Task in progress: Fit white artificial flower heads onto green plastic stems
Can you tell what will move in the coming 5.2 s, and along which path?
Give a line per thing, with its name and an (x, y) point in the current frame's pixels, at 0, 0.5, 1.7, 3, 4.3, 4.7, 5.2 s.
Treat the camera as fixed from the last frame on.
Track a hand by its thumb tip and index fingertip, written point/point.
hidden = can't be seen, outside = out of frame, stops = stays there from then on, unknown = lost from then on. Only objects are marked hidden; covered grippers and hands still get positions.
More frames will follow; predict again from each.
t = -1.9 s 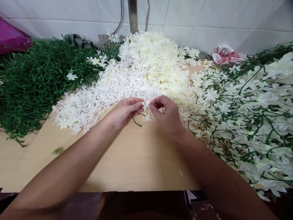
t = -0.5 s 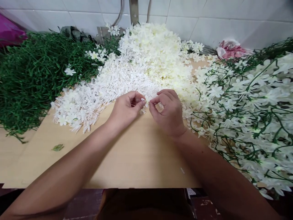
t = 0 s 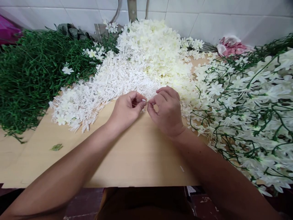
forked green stem with one white flower: (143, 110) (139, 109) (130, 118) (134, 120) (136, 120) (135, 118) (137, 116)
white artificial flower head: (146, 103) (147, 99) (143, 106) (140, 110) (141, 109) stops
left hand: (146, 103)/(144, 103) (146, 98)/(144, 97) (133, 107)/(135, 110) (140, 109)/(135, 117) (146, 111)/(137, 118) (150, 108)/(134, 116) (145, 106)/(136, 114)
right hand: (151, 102)/(151, 108) (152, 99)/(152, 101) (141, 106)/(147, 107) (135, 112)/(144, 109) (137, 112)/(146, 112) (134, 115)/(145, 113) (137, 110)/(143, 110)

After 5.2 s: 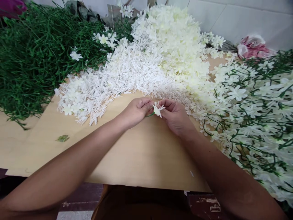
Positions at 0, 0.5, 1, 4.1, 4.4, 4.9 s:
right hand: (153, 108)/(157, 108) (153, 111)/(157, 108) (152, 113)/(158, 111) (110, 68)/(108, 70) (106, 65)/(105, 66) (137, 73)/(134, 73)

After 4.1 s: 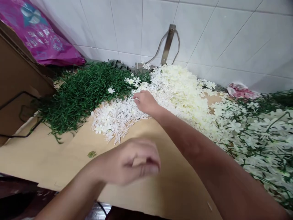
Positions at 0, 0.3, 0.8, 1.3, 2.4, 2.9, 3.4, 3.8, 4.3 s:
forked green plastic stem: hidden hidden (151, 103) (165, 151) stops
right hand: (135, 100)/(133, 101) (131, 97)/(129, 97) (157, 106)/(155, 106) (174, 141)/(172, 143) (172, 110)/(174, 109) (173, 110)/(169, 107) (180, 104)/(179, 104) (190, 99)/(191, 99) (188, 100)/(188, 101)

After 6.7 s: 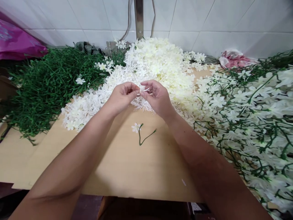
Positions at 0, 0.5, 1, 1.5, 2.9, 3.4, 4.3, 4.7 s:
forked green plastic stem: (143, 139) (143, 139) (139, 134) (136, 125) (131, 132) (132, 134) (129, 132) (127, 132)
white artificial flower head: (141, 89) (142, 94) (141, 99) (143, 114) (140, 122) (140, 123) (138, 122) (138, 121)
white artificial flower head: (136, 128) (135, 124) (129, 119) (123, 112) stops
left hand: (142, 92)/(139, 93) (131, 124)/(132, 123) (137, 123)/(134, 125) (137, 119)/(137, 121) (136, 123)/(136, 124) (137, 124)/(137, 126) (137, 121)/(133, 129) (137, 122)/(136, 128)
right hand: (140, 92)/(142, 89) (138, 95)/(143, 96) (134, 101)/(142, 101) (139, 117)/(146, 115) (137, 125)/(144, 123) (136, 126)/(144, 125) (133, 125)/(142, 123) (135, 123)/(142, 122)

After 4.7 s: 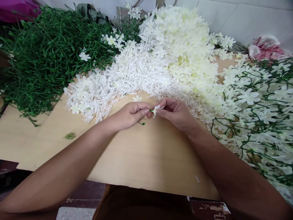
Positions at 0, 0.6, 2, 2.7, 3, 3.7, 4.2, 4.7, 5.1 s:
forked green plastic stem: (141, 122) (141, 123) (147, 121) (149, 132) (145, 127) (136, 118) stops
white artificial flower head: (156, 110) (155, 110) (151, 110) (154, 146) (150, 132) (151, 125) stops
white artificial flower head: (137, 99) (137, 99) (137, 99) (137, 99) (137, 99) (167, 90) (175, 84) (174, 82) (164, 83)
left hand: (153, 112)/(150, 118) (154, 112)/(149, 119) (150, 109)/(144, 117) (149, 124)/(151, 128) (149, 127)/(151, 130) (161, 91)/(162, 88) (174, 85)/(167, 87) (173, 80)/(170, 78) (162, 82)/(159, 81)
right hand: (154, 113)/(158, 112) (154, 112)/(160, 112) (145, 112)/(155, 113) (160, 104)/(161, 104) (146, 99)/(141, 96) (166, 86)/(172, 87) (173, 80)/(177, 79) (171, 80)/(177, 79) (174, 81)/(176, 82)

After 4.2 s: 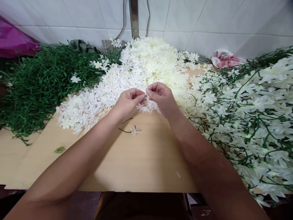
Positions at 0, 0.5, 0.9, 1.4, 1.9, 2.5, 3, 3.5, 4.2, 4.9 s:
forked green plastic stem: (123, 127) (123, 127) (123, 127) (123, 127) (123, 127) (123, 127) (123, 127) (123, 127) (121, 111) (120, 110)
white artificial flower head: (134, 131) (134, 131) (134, 131) (134, 131) (134, 131) (134, 131) (134, 131) (134, 131) (120, 123) (113, 123)
white artificial flower head: (146, 95) (146, 93) (143, 94) (141, 96) (141, 98) (142, 97) (140, 96) (137, 103) (129, 107) (126, 108)
left hand: (148, 96)/(143, 97) (147, 91)/(145, 91) (142, 93)/(141, 92) (139, 94)/(136, 95) (141, 95)/(138, 97) (141, 99)/(139, 97) (144, 98)/(139, 96) (137, 109)/(134, 108) (129, 108)/(129, 115) (131, 108)/(124, 117)
right hand: (145, 92)/(148, 91) (144, 92)/(149, 91) (149, 92)/(151, 93) (143, 96)/(147, 95) (145, 96)/(147, 97) (145, 97)/(147, 98) (139, 98)/(145, 94) (137, 101)/(141, 100) (130, 108)/(135, 107) (125, 112)/(133, 110)

